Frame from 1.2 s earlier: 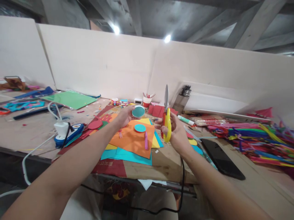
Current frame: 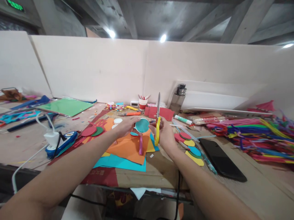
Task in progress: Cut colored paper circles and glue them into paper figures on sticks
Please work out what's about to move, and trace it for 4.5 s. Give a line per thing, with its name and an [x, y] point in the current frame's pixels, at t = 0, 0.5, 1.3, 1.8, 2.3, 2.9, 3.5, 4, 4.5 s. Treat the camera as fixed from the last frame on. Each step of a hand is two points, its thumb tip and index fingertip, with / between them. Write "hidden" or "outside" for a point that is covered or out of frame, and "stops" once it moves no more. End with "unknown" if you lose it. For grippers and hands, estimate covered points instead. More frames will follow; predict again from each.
blue paper figure with red and blue spokes: [120, 105] [120, 105] [122, 103] [117, 96] [115, 94] [115, 93] [119, 94] [118, 97] [119, 98]
left hand: [143, 118]/[145, 121] [137, 107]/[137, 114] [126, 107]/[119, 104] [117, 93]/[119, 97] [110, 91]/[116, 94] [111, 91]/[117, 95] [119, 96]/[117, 94] [120, 102]/[116, 94] [121, 103]/[117, 94]

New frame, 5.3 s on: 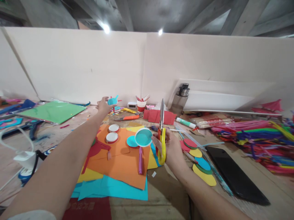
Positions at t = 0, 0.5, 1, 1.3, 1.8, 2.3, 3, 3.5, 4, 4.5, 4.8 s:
blue paper figure with red and blue spokes: [113, 101] [113, 101] [113, 100] [114, 102] [112, 100] [111, 98] [110, 98] [111, 99] [114, 99] [122, 99] [123, 102]

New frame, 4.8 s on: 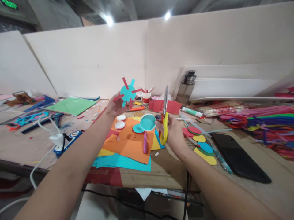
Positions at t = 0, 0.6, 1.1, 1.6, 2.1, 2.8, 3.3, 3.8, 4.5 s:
blue paper figure with red and blue spokes: [128, 93] [126, 98] [126, 98] [126, 98] [129, 99] [126, 98] [121, 97] [123, 99] hidden
left hand: [121, 89]/[130, 92] [121, 97]/[130, 95] [119, 96]/[129, 96] [120, 97]/[130, 96] [125, 100]/[129, 98] [129, 104]/[123, 97] [126, 101]/[118, 97] [127, 101]/[119, 98] [128, 92]/[129, 96]

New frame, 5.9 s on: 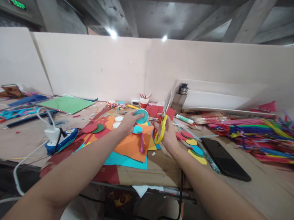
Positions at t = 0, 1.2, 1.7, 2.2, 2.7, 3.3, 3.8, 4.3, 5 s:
scissors with yellow and red handles: [164, 118] [152, 124] [151, 124] [150, 125] [149, 127] stops
blue paper disc with white rim: [141, 116] [137, 109] [137, 109] [136, 111] stops
left hand: [147, 114]/[144, 113] [136, 105]/[137, 103] [134, 103]/[142, 103] [132, 108]/[139, 102] [130, 108]/[137, 102] [132, 108]/[139, 103] stops
right hand: [154, 122]/[157, 116] [146, 127]/[145, 126] [145, 128]/[146, 129] [145, 130]/[145, 132] [143, 132]/[144, 135] stops

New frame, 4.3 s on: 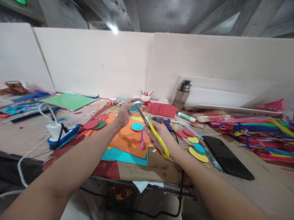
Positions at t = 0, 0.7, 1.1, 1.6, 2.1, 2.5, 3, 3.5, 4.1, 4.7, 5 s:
scissors with yellow and red handles: [149, 125] [148, 126] [148, 126] [148, 126] [148, 125] [149, 124] [151, 123] [151, 123] [151, 123] [151, 123] [154, 121]
left hand: [135, 103]/[141, 100] [135, 104]/[141, 100] [136, 104]/[142, 101] [136, 104]/[142, 101] [135, 104]/[141, 100] [134, 103]/[140, 100] [133, 103]/[140, 100] [134, 103]/[140, 101] [134, 104]/[140, 102] [136, 104]/[135, 103] [136, 104]/[135, 103]
right hand: [144, 130]/[145, 132] [144, 130]/[145, 132] [144, 130]/[145, 134] [144, 131]/[145, 132] [145, 130]/[146, 133] [144, 130]/[147, 133] [145, 126]/[150, 133] [145, 127]/[146, 132] [147, 126]/[146, 132] [145, 125]/[149, 138] [150, 125]/[150, 125]

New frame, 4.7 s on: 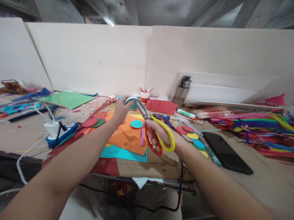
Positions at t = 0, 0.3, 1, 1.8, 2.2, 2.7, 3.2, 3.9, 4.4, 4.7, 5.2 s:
right hand: [144, 122]/[149, 135] [149, 122]/[149, 122] [157, 121]/[152, 116] [153, 123]/[152, 124] [156, 121]/[152, 115] [156, 122]/[152, 116] [154, 122]/[152, 115] [153, 121]/[150, 113] [156, 122]/[153, 116] [157, 121]/[153, 114] [158, 121]/[154, 117]

